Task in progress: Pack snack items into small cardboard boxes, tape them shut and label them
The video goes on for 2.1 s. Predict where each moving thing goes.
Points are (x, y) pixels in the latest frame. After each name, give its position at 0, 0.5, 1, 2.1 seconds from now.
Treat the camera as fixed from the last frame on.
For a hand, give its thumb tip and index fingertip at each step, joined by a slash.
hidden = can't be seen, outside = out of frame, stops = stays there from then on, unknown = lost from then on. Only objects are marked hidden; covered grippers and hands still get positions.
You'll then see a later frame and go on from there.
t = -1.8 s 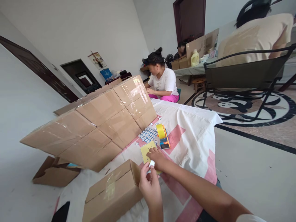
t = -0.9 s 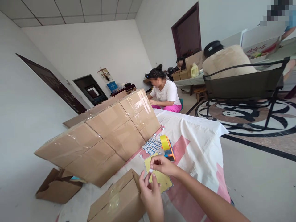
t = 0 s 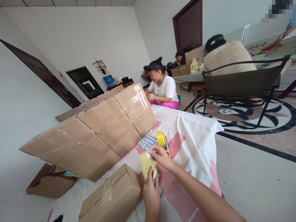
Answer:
yellow sticker sheet: (148, 165) (147, 159) (150, 143) (149, 148)
small white label: (148, 155) (150, 155) (155, 148) (136, 175)
left hand: (155, 177)/(153, 169) (150, 169)/(152, 166) (158, 153)/(160, 151) outside
right hand: (148, 152)/(150, 155) (150, 150)/(152, 152) (156, 144)/(157, 147) (136, 173)/(138, 176)

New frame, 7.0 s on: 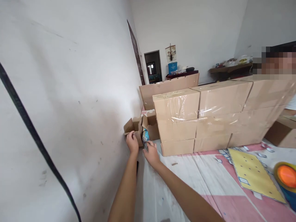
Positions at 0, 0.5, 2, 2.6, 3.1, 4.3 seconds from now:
small cardboard box with flaps: (134, 131) (151, 189) outside outside outside outside
blue snack packet: (146, 137) (240, 181) outside hidden hidden hidden
left hand: (135, 132)/(134, 131) outside unknown
right hand: (145, 150)/(145, 145) (272, 200)/(277, 194) outside outside/(271, 202) outside outside

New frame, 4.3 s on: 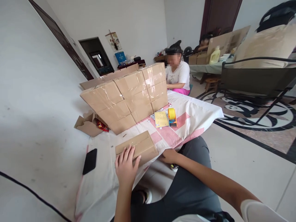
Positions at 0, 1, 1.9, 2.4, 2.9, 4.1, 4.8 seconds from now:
small cardboard box with flaps: (136, 150) hidden hidden (139, 147) hidden (150, 132) (150, 132)
tape dispenser with yellow roll: (173, 117) (173, 117) (173, 117) (173, 117) (174, 118) (179, 121) (174, 120)

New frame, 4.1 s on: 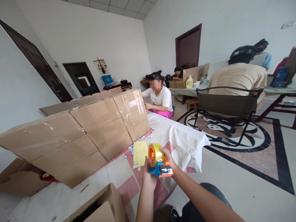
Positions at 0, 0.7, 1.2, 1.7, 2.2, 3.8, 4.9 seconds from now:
tape dispenser with yellow roll: (159, 160) (152, 159) (151, 161) (157, 145) (157, 150) (157, 152) (157, 149)
strip of clear tape: hidden hidden hidden (164, 169) (162, 173) (151, 191) (141, 189)
left hand: (147, 155)/(154, 155) (142, 163)/(146, 157) (150, 168)/(150, 170) (160, 174)/(162, 183) (161, 178)/(163, 185) (148, 196)/(150, 197) (144, 208)/(138, 191)
right hand: (160, 146)/(158, 151) (154, 148)/(149, 146) (152, 149)/(149, 153) (164, 134)/(159, 140) (163, 137)/(155, 142) (157, 143)/(159, 143) (145, 187)/(145, 192)

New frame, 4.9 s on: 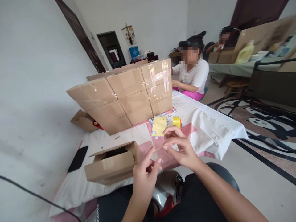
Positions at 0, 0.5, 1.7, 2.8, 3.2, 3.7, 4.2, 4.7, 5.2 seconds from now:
strip of clear tape: (159, 149) (129, 145) (107, 159) (116, 159) (118, 157) stops
left hand: (159, 161)/(156, 150) (106, 162)/(101, 151) (117, 172)/(106, 154) (117, 172)/(119, 167) stops
right hand: (163, 147)/(162, 151) (132, 144)/(135, 147) (115, 157)/(115, 150) (119, 149)/(122, 149) (122, 144)/(127, 140) (120, 144)/(128, 145) (151, 131)/(152, 131) (156, 135)/(162, 127) (157, 130)/(160, 122)

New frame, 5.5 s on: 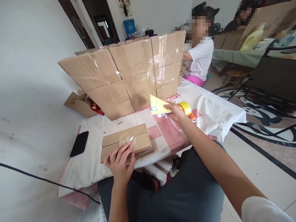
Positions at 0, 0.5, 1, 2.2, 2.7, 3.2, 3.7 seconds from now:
yellow sticker sheet: (160, 105) (159, 113) (165, 113) (158, 110) (173, 109) (164, 101) (167, 100)
left hand: (131, 152)/(132, 147) (162, 130)/(156, 126) (165, 119)/(164, 120) (159, 115)/(163, 119) (165, 119)/(162, 116) (161, 121)/(162, 120) (159, 122)/(161, 121)
right hand: (163, 107)/(164, 100) (164, 113)/(167, 100) (169, 111)/(170, 101) (173, 111)/(173, 110) (169, 116)/(169, 114) (166, 118)/(166, 117) (167, 118)/(167, 115)

